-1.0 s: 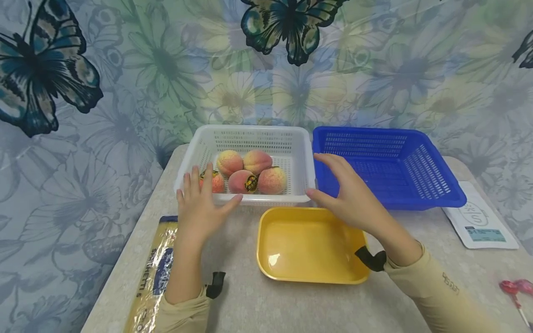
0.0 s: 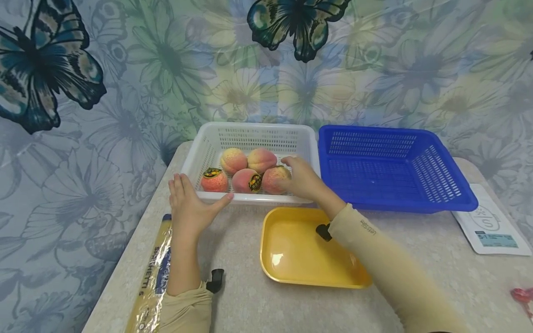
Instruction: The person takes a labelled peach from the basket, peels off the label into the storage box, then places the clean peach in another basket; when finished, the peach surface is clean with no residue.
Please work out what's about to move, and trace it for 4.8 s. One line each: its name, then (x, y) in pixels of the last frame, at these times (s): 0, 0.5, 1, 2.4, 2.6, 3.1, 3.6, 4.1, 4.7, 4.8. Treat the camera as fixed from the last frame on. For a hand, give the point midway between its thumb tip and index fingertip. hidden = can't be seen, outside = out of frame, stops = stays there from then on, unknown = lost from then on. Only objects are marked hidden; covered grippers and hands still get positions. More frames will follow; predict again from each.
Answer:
speckled pink and yellow peach: (277, 180) (276, 180) (275, 181) (285, 160) (290, 162) (299, 169) (303, 177) (300, 186) (301, 190) (302, 191)
round black and yellow label with white back: hidden hidden hidden (284, 147) (288, 147) (299, 154) (303, 163) (302, 173) (304, 180) (305, 181)
right hand: (271, 171) (270, 177) (269, 178) (278, 159) (282, 162) (294, 168) (301, 176) (299, 186) (301, 192) (303, 192)

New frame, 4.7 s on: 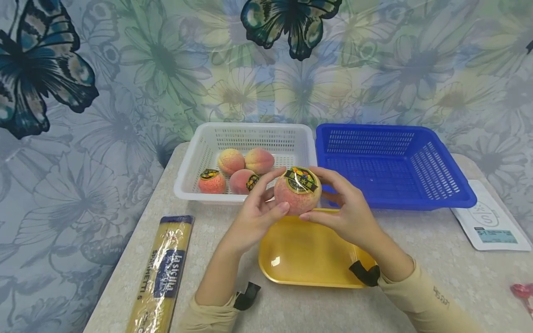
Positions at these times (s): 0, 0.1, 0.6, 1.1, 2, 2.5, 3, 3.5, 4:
round black and yellow label with white back: (301, 180) (301, 181) (307, 194) (307, 194) (310, 198) (309, 197) (312, 198) (327, 199) (345, 217)
left hand: (281, 186) (283, 187) (288, 196) (287, 195) (288, 199) (286, 196) (286, 194) (285, 193) (281, 192)
right hand: (297, 193) (299, 192) (304, 187) (303, 188) (307, 193) (307, 194) (311, 189) (322, 194) (340, 212)

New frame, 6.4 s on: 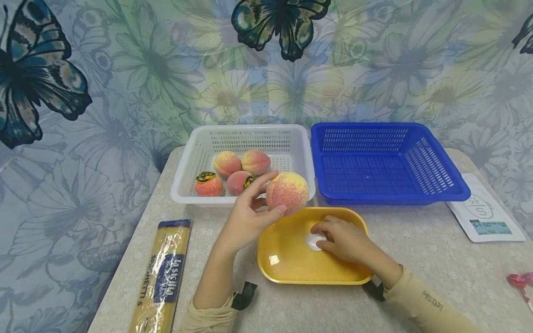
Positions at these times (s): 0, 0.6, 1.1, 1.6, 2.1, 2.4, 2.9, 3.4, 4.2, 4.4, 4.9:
speckled pink and yellow peach: (287, 193) (288, 194) (288, 194) (289, 195) (288, 192) (290, 193) (304, 195) (343, 184) (403, 167) (411, 172) (418, 175)
left hand: (276, 191) (277, 191) (277, 191) (277, 192) (273, 185) (272, 182) (294, 191) (335, 181) (398, 162) (404, 164) (410, 168)
right hand: (308, 239) (307, 241) (309, 239) (346, 219) (409, 194) (433, 185) (439, 183) unknown

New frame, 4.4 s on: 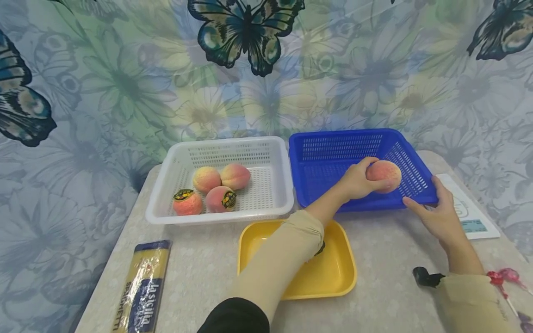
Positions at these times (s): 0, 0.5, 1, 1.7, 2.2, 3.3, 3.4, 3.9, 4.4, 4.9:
speckled pink and yellow peach: (383, 177) (391, 179) (392, 186) (390, 188) (392, 188) (372, 172) stops
left hand: (378, 169) (385, 173) (385, 182) (381, 186) (384, 181) (266, 171) (238, 174) (181, 192) (172, 201) unknown

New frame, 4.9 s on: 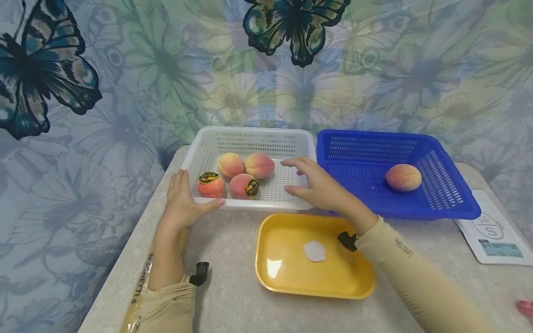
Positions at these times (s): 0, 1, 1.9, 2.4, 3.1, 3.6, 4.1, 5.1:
rosy pink peach: (244, 187) (239, 187) (239, 188) (238, 188) (246, 177) (261, 167) (273, 172) (284, 184)
round black and yellow label with white back: (252, 188) (243, 187) (237, 191) (235, 190) (245, 170) (262, 160) (276, 165) (290, 177)
right hand: (277, 175) (240, 185) (232, 188) (231, 188) (238, 179) (253, 170) (265, 175) (278, 186)

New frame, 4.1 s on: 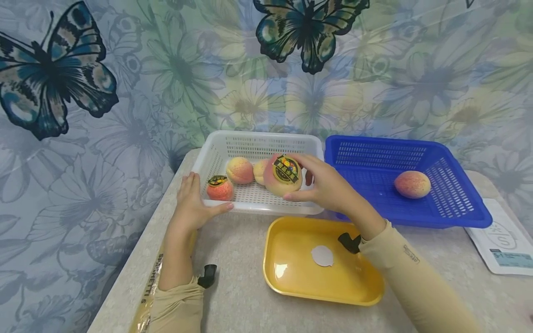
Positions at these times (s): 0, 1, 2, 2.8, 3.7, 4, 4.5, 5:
rosy pink peach: (283, 176) (294, 187) stops
round black and yellow label with white back: (286, 169) (300, 181) (308, 186) hidden (346, 194) (353, 221) (345, 266) (339, 278)
left hand: (206, 189) (267, 184) (283, 185) (279, 182) stops
right hand: (275, 178) (288, 189) (291, 187) (311, 175) (347, 198) (353, 222) (340, 261) (335, 275)

